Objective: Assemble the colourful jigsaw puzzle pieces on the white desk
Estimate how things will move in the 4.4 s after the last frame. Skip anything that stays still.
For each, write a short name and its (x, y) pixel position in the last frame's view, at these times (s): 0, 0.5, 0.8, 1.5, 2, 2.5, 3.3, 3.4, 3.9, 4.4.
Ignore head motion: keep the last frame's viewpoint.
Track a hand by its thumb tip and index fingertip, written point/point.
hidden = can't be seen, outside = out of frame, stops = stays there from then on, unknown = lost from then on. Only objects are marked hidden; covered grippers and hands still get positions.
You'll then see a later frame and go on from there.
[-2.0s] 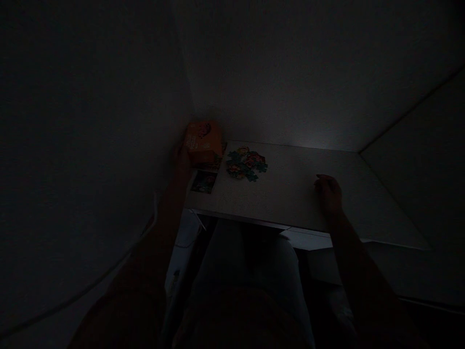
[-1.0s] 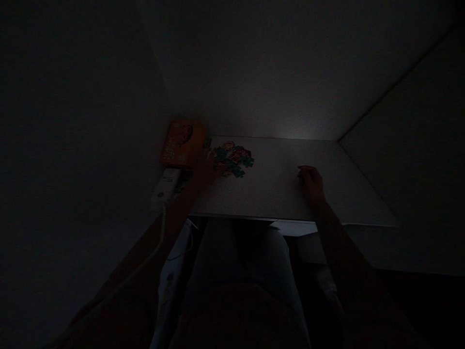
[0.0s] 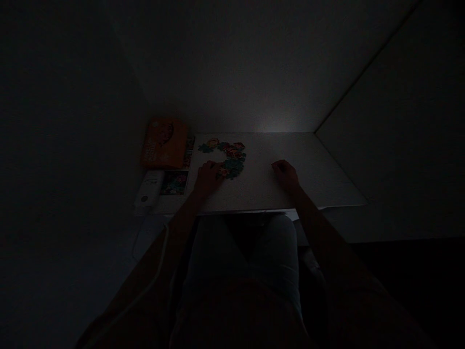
pink and white puzzle piece: hidden hidden hidden hidden (218, 175) (240, 181) (292, 141) (300, 136) (293, 149) (290, 161)
left hand: (223, 174)/(222, 163) (226, 175)/(218, 169) (222, 176)/(217, 167) (211, 161)/(208, 160) (222, 175)/(222, 173) (241, 179)/(235, 183) (237, 178)/(232, 182) stops
right hand: (271, 163)/(274, 166) (267, 164)/(270, 168) (268, 166)/(270, 168) (269, 168)/(269, 168) (268, 169)/(268, 168) (245, 180)/(246, 178) (294, 148)/(289, 156) (302, 145)/(294, 151) (293, 153)/(292, 159) (267, 172)/(269, 174)

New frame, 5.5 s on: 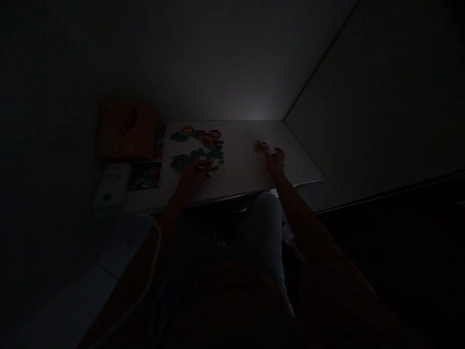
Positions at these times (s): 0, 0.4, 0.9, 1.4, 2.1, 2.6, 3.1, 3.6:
pale green puzzle piece: (215, 164) (219, 172) (226, 176) (227, 176) hidden hidden hidden hidden
red and cream puzzle piece: hidden hidden hidden (215, 155) (229, 174) (227, 175) (227, 175) hidden
orange and yellow patterned puzzle piece: hidden hidden hidden hidden (201, 162) (197, 159) (211, 163) (225, 169)
left hand: (212, 166)/(210, 166) (214, 171)/(213, 168) (214, 173)/(212, 161) (212, 166)/(206, 157) (207, 164)/(197, 157) (200, 160)/(200, 159) (209, 170)/(213, 157) (208, 167)/(209, 157)
right hand: (263, 149)/(267, 149) (222, 166)/(223, 169) (231, 165)/(232, 160) (209, 157)/(215, 151) (236, 175)/(234, 176) (238, 167)/(237, 167) (225, 165)/(226, 166) (229, 163)/(230, 166)

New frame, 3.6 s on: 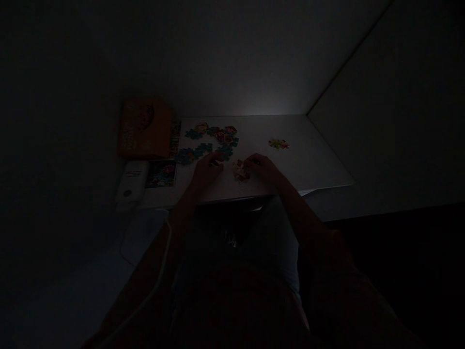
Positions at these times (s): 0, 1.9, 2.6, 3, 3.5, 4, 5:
cream puzzle piece with red spots: hidden (226, 160) (224, 164) (228, 168) (229, 164) (256, 141) (268, 142)
left hand: (222, 166)/(223, 155) (226, 168)/(222, 160) (217, 168)/(226, 165) (218, 166)/(225, 165) (219, 161)/(218, 151) (216, 161)/(218, 160) (219, 161)/(220, 156)
right hand: (244, 162)/(245, 164) (254, 163)/(252, 160) (245, 165)/(246, 166) (225, 173)/(228, 167) (230, 166)/(235, 167) (259, 144)/(258, 152) (272, 147)/(273, 153)

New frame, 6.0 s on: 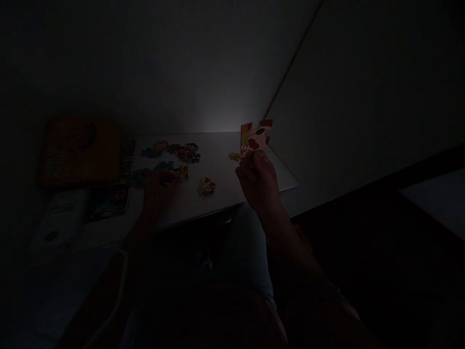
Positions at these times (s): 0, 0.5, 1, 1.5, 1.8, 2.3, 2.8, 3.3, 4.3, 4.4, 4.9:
cream puzzle piece with red spots: (255, 139) (207, 186) (206, 186) (206, 186) (206, 186) (206, 186) hidden hidden hidden hidden hidden
yellow patterned puzzle piece: (182, 174) (186, 175) (203, 157) (235, 148) (229, 156) stops
red and pink puzzle piece: hidden hidden (182, 178) (180, 176) (188, 175) (200, 166) (208, 185) stops
olive and yellow puzzle piece: hidden hidden hidden hidden hidden hidden (166, 167) (178, 167) (190, 187) stops
left hand: (180, 176)/(172, 175) (183, 177)/(180, 179) (181, 175)/(180, 180) (177, 173)/(178, 177) (182, 176)/(181, 175) (177, 171)/(177, 175) (172, 178)/(166, 170) (176, 171)/(174, 171) (173, 179)/(171, 177) (160, 181)/(156, 172) (154, 176)/(156, 180)
right hand: (252, 150)/(241, 161) (208, 181)/(210, 179) (208, 162)/(210, 167) (238, 149)/(239, 156) (219, 173)/(222, 174) (200, 167)/(203, 173) (227, 173)/(230, 178) (228, 176)/(228, 178) stops

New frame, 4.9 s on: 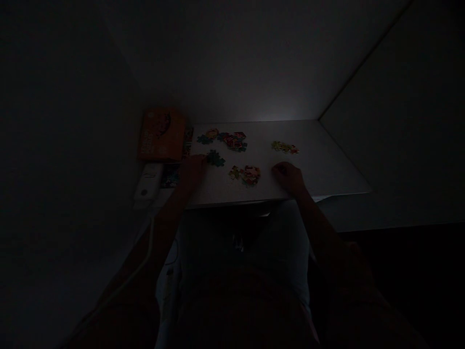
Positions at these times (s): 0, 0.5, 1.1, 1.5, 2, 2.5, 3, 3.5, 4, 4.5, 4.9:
green patterned puzzle piece: hidden (228, 165) (247, 164) (264, 165) (282, 147) (277, 143) stops
red and white spotted puzzle piece: hidden (216, 169) (215, 168) (220, 167) (227, 170) (244, 162) (285, 148) stops
pale green and red puzzle piece: hidden hidden hidden hidden hidden hidden hidden (221, 162) (219, 159) (226, 167) (251, 160)
left hand: (206, 159)/(206, 163) (230, 167)/(221, 173) (223, 164)/(224, 170) (222, 164)/(220, 160) (224, 163)/(220, 162) (226, 166)/(220, 163) (220, 164)/(210, 157) (226, 169)/(218, 160) (219, 160)/(214, 165) (225, 168)/(219, 171) (213, 158)/(215, 160)
right hand: (273, 169)/(273, 170) (270, 167)/(270, 169) (245, 168)/(245, 168) (267, 167)/(262, 163) (280, 153)/(284, 154) (247, 159)/(249, 164) (282, 165)/(284, 166) (279, 164)/(284, 158) (279, 164)/(282, 160) (230, 172)/(233, 176) (256, 163)/(259, 171)

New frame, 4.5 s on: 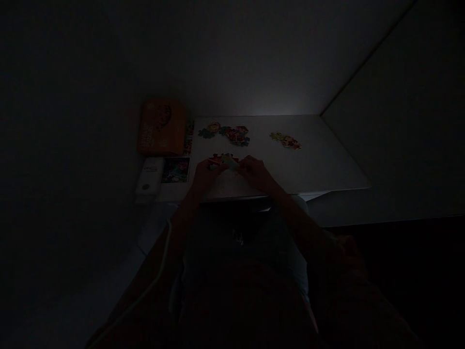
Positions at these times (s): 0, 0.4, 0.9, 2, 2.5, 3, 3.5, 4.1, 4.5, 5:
pale green and red puzzle piece: (230, 161) (255, 154) hidden (258, 161) (258, 161) (258, 161) (258, 161) (258, 161) (258, 161) hidden
red and orange puzzle piece: (215, 161) (212, 153) (225, 164) (255, 164) (252, 167) (250, 169) (250, 169) (250, 169) (250, 169) hidden
red, white and yellow puzzle piece: (228, 159) (228, 159) (228, 159) (226, 160) (239, 161) (285, 143) (290, 141) stops
dark red patterned puzzle piece: (237, 136) (237, 136) (237, 136) (237, 136) (237, 136) (237, 136) (234, 135) (236, 135) (229, 133) (218, 149)
left hand: (228, 162)/(221, 165) (215, 152)/(218, 154) (231, 164)/(219, 161) (228, 163)/(229, 155) (233, 167)/(233, 156) (231, 163)/(227, 157) (229, 161)/(225, 155) (229, 161)/(226, 155) (227, 155)/(218, 147) (227, 150)/(218, 151)
right hand: (233, 167)/(236, 170) (260, 157)/(262, 166) (227, 167)/(231, 165) (260, 163)/(261, 169) (243, 164)/(246, 169) (274, 142)/(279, 144) (228, 143)/(238, 131) (233, 143)/(242, 131) (230, 141)/(237, 132) (221, 157)/(219, 139)

